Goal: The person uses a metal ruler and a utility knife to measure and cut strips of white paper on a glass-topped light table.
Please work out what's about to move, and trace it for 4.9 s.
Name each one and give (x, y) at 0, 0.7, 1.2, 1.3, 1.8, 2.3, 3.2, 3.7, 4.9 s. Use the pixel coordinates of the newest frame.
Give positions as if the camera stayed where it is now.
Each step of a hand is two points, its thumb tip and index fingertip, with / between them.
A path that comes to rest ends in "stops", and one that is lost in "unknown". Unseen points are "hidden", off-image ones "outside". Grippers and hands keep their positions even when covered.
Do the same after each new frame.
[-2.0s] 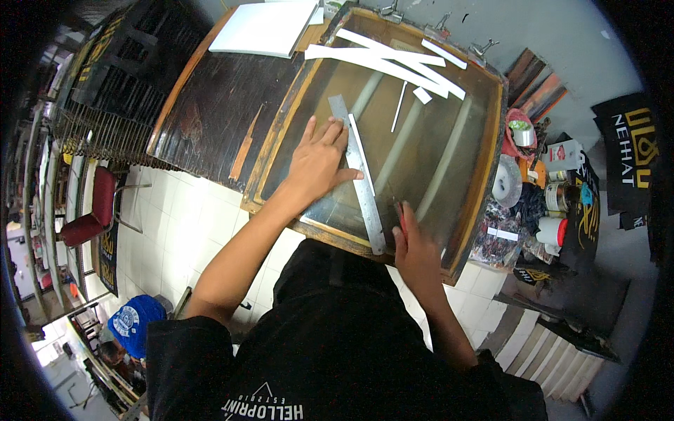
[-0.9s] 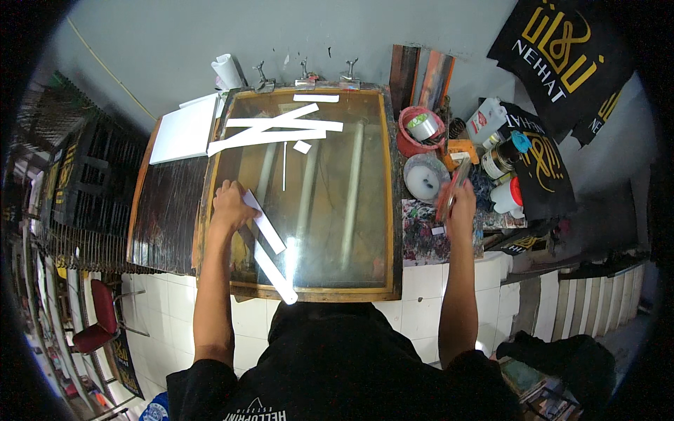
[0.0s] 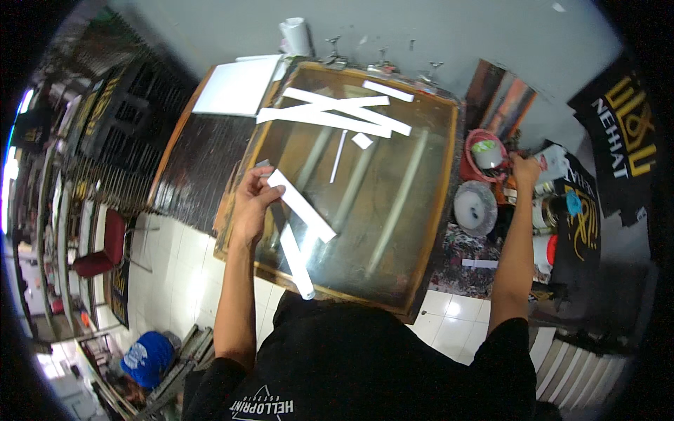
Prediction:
white paper strip: (302, 205) (312, 222) (331, 236) (334, 244) (313, 252) (285, 250) (251, 198) (225, 177) (240, 171)
white paper strip: hidden hidden hidden hidden hidden hidden (335, 174) (371, 131) (376, 119)
left hand: (285, 187)/(278, 171) (293, 197)/(288, 181) (316, 206)/(311, 186) (325, 216)/(320, 191) (313, 237)/(306, 224) (277, 233)/(278, 228) (229, 210)/(229, 205) (208, 168)/(207, 152) (218, 148)/(224, 144)
right hand: (515, 153)/(524, 157) (519, 156)/(523, 162) (472, 171)/(469, 167) (411, 198)/(407, 191) (326, 234)/(326, 230) (288, 235)/(288, 234) (355, 150)/(352, 153) (358, 98)/(361, 100) (354, 98)/(356, 98)

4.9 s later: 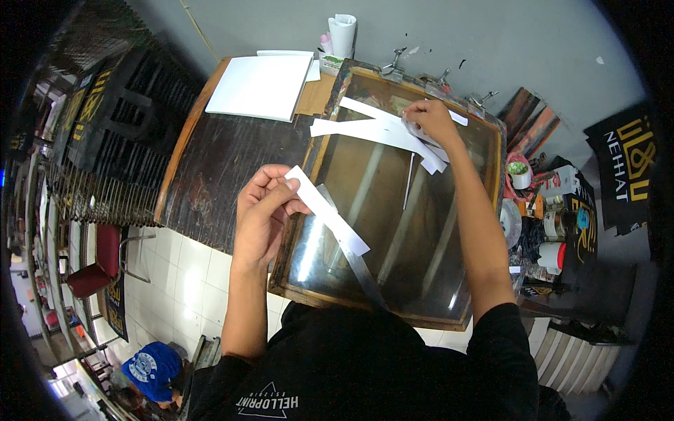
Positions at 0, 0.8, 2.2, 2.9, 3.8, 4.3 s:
white paper strip: (327, 212) (329, 211) (352, 256) (352, 279) (338, 266) (339, 258)
white paper strip: (424, 139) (403, 154) (406, 160) stops
left hand: (292, 181)/(296, 174) (296, 180)/(301, 174) (345, 228)/(350, 227) (358, 257)/(360, 254) (321, 206)/(328, 209) (319, 192)/(330, 197)
right hand: (406, 116)/(405, 114) (403, 119)/(400, 116) (367, 234)/(365, 226) (372, 257)/(371, 254) (371, 283)/(365, 262) (360, 315)/(355, 308)

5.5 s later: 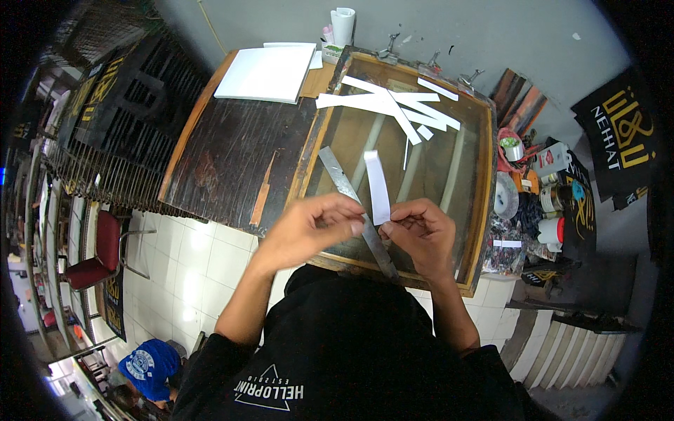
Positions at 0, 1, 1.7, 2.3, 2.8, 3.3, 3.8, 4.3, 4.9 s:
white paper strip: (377, 187) (366, 161) (368, 157) (349, 161) (358, 185) (355, 216) (352, 222) (362, 186) (380, 231)
left hand: (355, 230)/(362, 206) (352, 225)/(352, 208) (351, 216)/(351, 210) (347, 206)/(342, 207) (354, 210)/(352, 207) (330, 189)/(337, 199) (336, 209)/(358, 211) (340, 176)/(362, 202) (375, 234)/(370, 230)
right hand: (387, 228)/(392, 214) (372, 224)/(388, 214) (375, 219)/(399, 212) (363, 214)/(377, 191) (366, 220)/(369, 207) (385, 194)/(386, 191) (393, 173)/(386, 171) (371, 235)/(370, 229) (404, 232)/(401, 223)

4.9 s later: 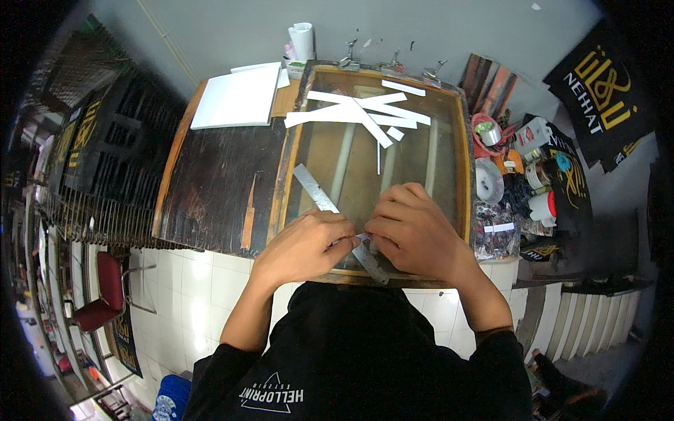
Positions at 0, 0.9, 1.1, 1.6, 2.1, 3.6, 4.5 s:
white paper strip: (361, 238) (459, 166) stops
left hand: (353, 243)/(349, 239) (435, 163)/(435, 146) (449, 161)/(454, 142) (455, 171)/(457, 146) (452, 203)/(459, 170) (353, 168)/(336, 124) (286, 188)/(284, 184)
right hand: (380, 236)/(375, 229) (461, 163)/(460, 172) (461, 164)/(461, 174) (460, 177)/(459, 188) (457, 188)/(460, 197) (490, 220)/(491, 218) (421, 235)/(425, 241)

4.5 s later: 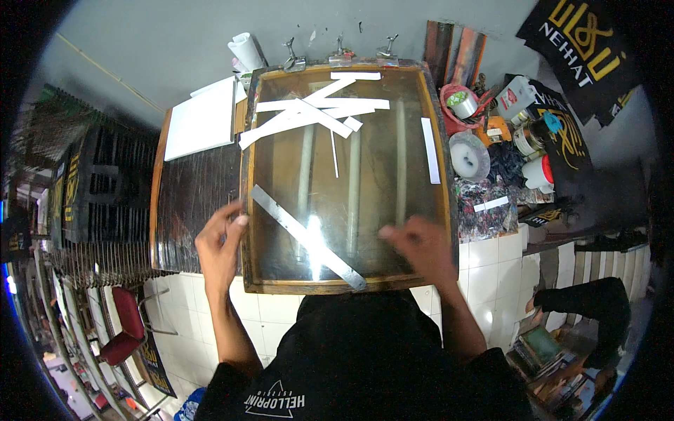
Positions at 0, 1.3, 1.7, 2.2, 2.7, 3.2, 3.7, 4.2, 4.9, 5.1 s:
metal ruler: (306, 240) (305, 245) (226, 224) (247, 196) hidden hidden hidden hidden hidden hidden
left hand: (240, 217)/(240, 210) (306, 273)/(318, 269) (226, 247)/(234, 244) (242, 204)/(241, 196) (248, 195)/(255, 213) (500, 315)/(470, 322) (484, 364)/(484, 361) (527, 339)/(524, 338) (556, 331)/(553, 329) (564, 341)/(562, 339)
right hand: (391, 236)/(398, 241) (348, 280)/(353, 274) (308, 292)/(310, 284) (356, 274)/(355, 273) (394, 292)/(402, 300) (527, 392)/(521, 395) outside (537, 365)/(535, 364) (542, 355)/(543, 348) (556, 355)/(554, 351)

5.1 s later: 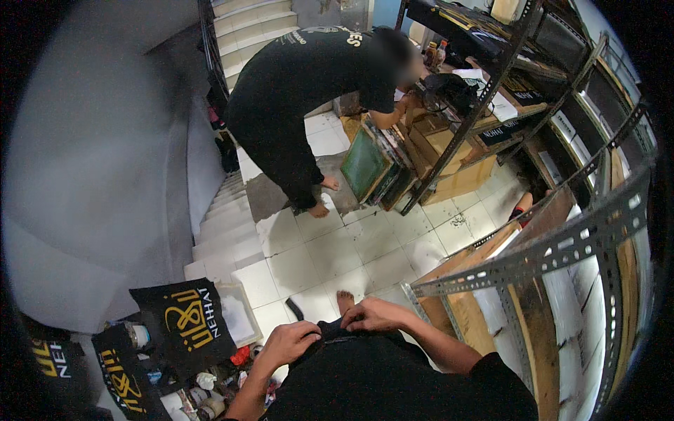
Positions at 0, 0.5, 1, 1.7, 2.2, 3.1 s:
left hand: (319, 337)/(318, 332) (324, 283)/(322, 278) (321, 282)/(319, 282) (339, 294)/(335, 289) (338, 295)/(332, 290) (331, 288)/(327, 287)
right hand: (350, 329)/(344, 326) (343, 295)/(341, 294) (350, 296)/(349, 296) (352, 292)/(350, 292) (349, 211)/(341, 204) (343, 278)/(345, 276)

